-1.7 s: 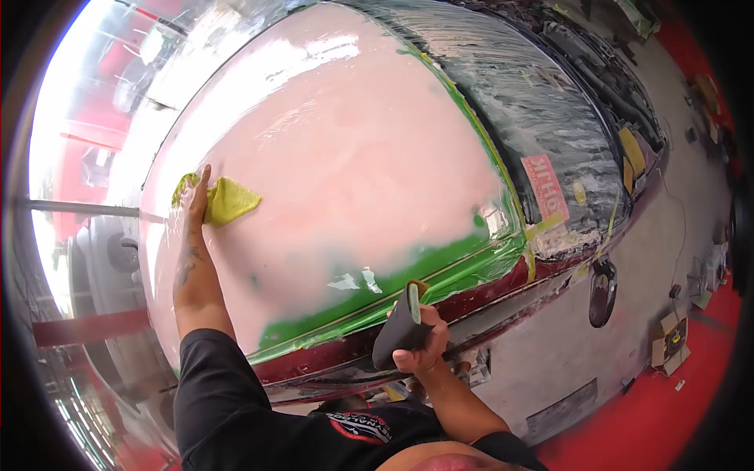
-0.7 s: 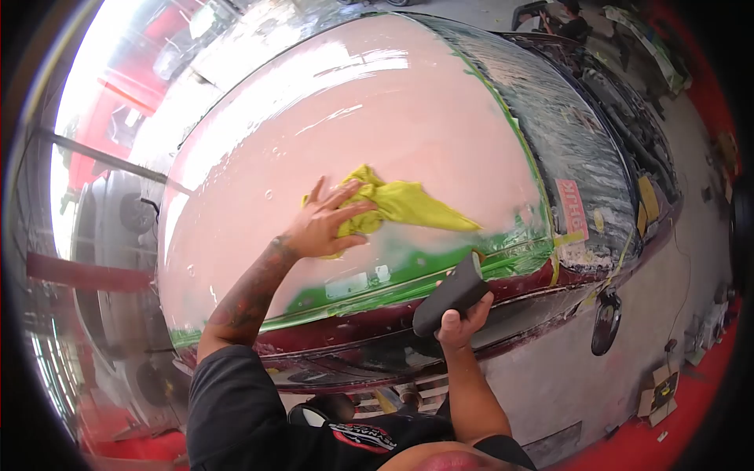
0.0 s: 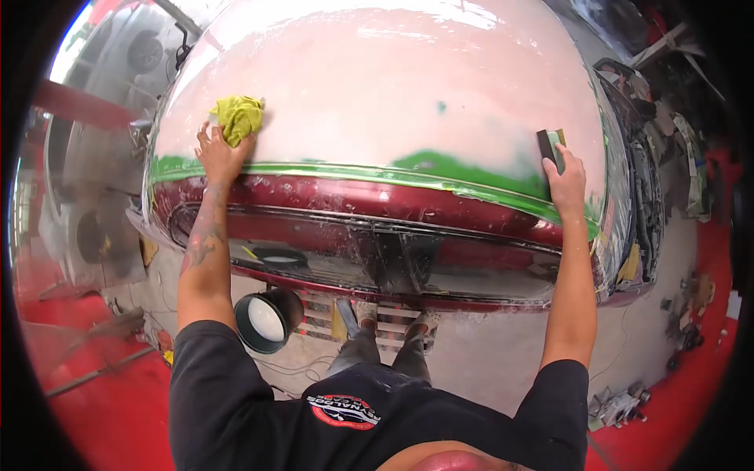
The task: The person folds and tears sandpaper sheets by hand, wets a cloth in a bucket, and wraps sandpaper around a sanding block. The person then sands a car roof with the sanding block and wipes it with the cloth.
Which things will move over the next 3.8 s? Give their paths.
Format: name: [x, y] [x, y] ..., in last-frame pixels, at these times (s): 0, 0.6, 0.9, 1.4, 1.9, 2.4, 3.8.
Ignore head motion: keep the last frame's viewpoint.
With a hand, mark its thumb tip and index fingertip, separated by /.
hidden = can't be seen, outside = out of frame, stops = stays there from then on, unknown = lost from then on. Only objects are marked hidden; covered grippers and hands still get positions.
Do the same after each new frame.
yellow-green cloth: [238, 118] [227, 127] [231, 126] [232, 131] [234, 132] [232, 124] [224, 124]
sanding block wrapped in sandpaper: [551, 150] [406, 148] [332, 149] [353, 152] [388, 154] [474, 159] [574, 156]
left hand: [253, 137]/[220, 121] [243, 135]/[206, 123] [243, 135]/[209, 121] [238, 139]/[210, 131] [240, 138]/[209, 131] [243, 136]/[209, 123] [236, 136]/[214, 125]
right hand: [551, 158]/[561, 144] [424, 170]/[401, 152] [349, 164]/[325, 158] [371, 167]/[344, 160] [409, 173]/[382, 165] [485, 179]/[465, 164] [569, 164]/[574, 157]

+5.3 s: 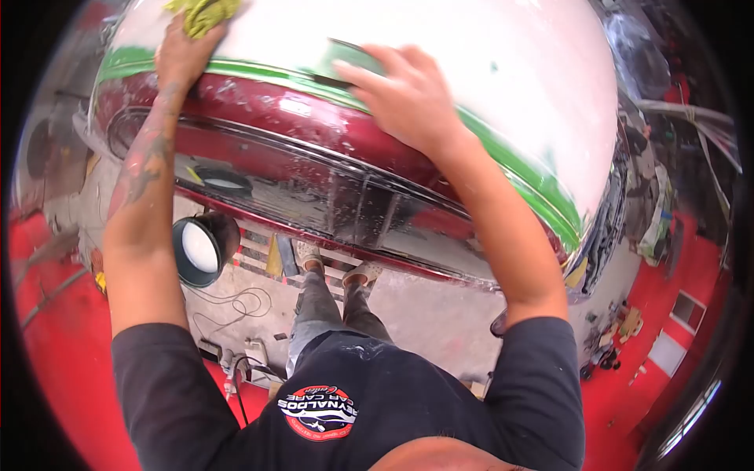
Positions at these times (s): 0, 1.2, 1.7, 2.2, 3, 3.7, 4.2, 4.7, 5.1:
yellow-green cloth: [206, 12] [200, 9] [200, 6] [206, 7] outside [187, 36] [195, 25] [198, 18] [198, 18]
sanding block wrapped in sandpaper: [351, 64] [232, 39] [228, 25] [550, 67] [566, 51] [593, 54] outside outside outside
left hand: [223, 21]/[193, 11] [207, 15]/[176, 16] [209, 15]/[177, 11] [217, 24]/[182, 6] outside [189, 47]/[165, 29] [197, 26]/[175, 14] [203, 21]/[181, 6] [204, 38]/[175, 10]
right hand: [362, 91]/[347, 70] [247, 60]/[221, 47] [240, 41]/[222, 28] [545, 81]/[551, 62] [557, 56]/[568, 54] [588, 54]/[588, 54] outside outside outside

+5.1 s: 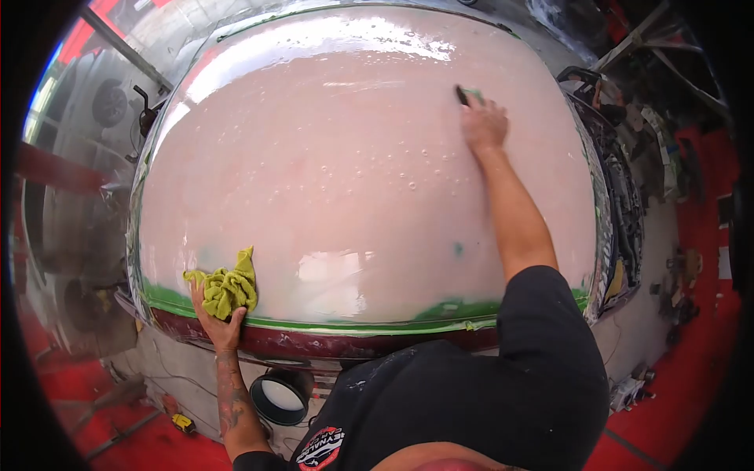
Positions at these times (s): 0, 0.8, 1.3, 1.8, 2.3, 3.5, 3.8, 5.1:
sanding block wrapped in sandpaper: [469, 99] [427, 106] [279, 188] [276, 236] [268, 250] [564, 144] [386, 72] [548, 140]
right hand: [465, 107]/[471, 95] [426, 118]/[430, 103] [293, 203]/[277, 190] [297, 252]/[272, 238] [285, 248]/[261, 236] [548, 136]/[559, 133] [385, 78]/[389, 77] [544, 147]/[555, 142]

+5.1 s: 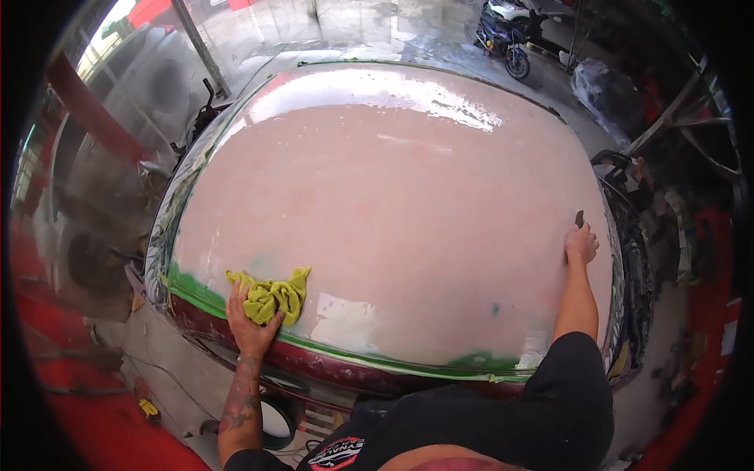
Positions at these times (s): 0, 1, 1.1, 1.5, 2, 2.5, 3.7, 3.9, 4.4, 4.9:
sanding block wrapped in sandpaper: [580, 221] [426, 190] [330, 208] [581, 258] [404, 239] [410, 253] [489, 350] [361, 337] [474, 208] [510, 222]
right hand: [575, 227]/[586, 224] [425, 204]/[428, 187] [334, 225]/[330, 208] [567, 256]/[577, 243] [407, 259]/[403, 238] [411, 270]/[407, 248] [492, 362]/[475, 356] [375, 352]/[352, 346] [470, 224]/[468, 204] [508, 236]/[510, 217]

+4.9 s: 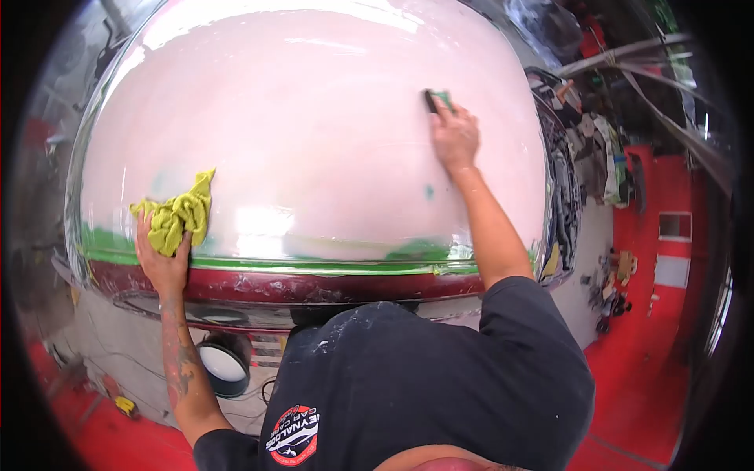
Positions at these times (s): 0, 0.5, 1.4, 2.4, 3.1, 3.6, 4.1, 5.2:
yellow-green cloth: [178, 218] [183, 202] [387, 180] [274, 213] [268, 215] [276, 214] [275, 211] [259, 209]
sanding block wrapped in sandpaper: [438, 102] [447, 204] [521, 224] [532, 112] [538, 143] [479, 76] [468, 71] [540, 234]
left hand: [184, 233]/[152, 212] [194, 216]/[159, 187] [386, 193]/[386, 166] [287, 226]/[258, 196] [276, 224]/[254, 197] [293, 223]/[258, 197] [287, 226]/[260, 197] [271, 218]/[248, 197]
right hand: [436, 117]/[438, 97] [442, 228]/[454, 204] [513, 239]/[525, 225] [530, 116]/[535, 113] [535, 150]/[541, 141] [478, 90]/[482, 77] [469, 84]/[471, 72] [535, 240]/[543, 234]

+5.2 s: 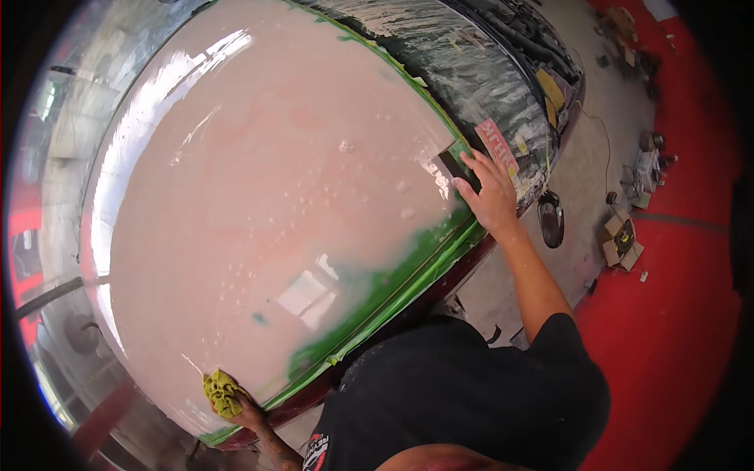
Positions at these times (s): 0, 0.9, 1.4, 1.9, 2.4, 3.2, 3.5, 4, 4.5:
sanding block wrapped in sandpaper: [459, 162] [318, 26] [452, 157] [287, 10] [454, 173] [351, 68] [452, 160] [300, 17] [375, 201]
right hand: [458, 180]/[466, 154] [320, 36]/[325, 21] [452, 171]/[455, 144] [288, 19]/[297, 8] [459, 193]/[454, 165] [356, 82]/[353, 60] [453, 177]/[454, 150] [301, 30]/[309, 15] [385, 224]/[379, 195]

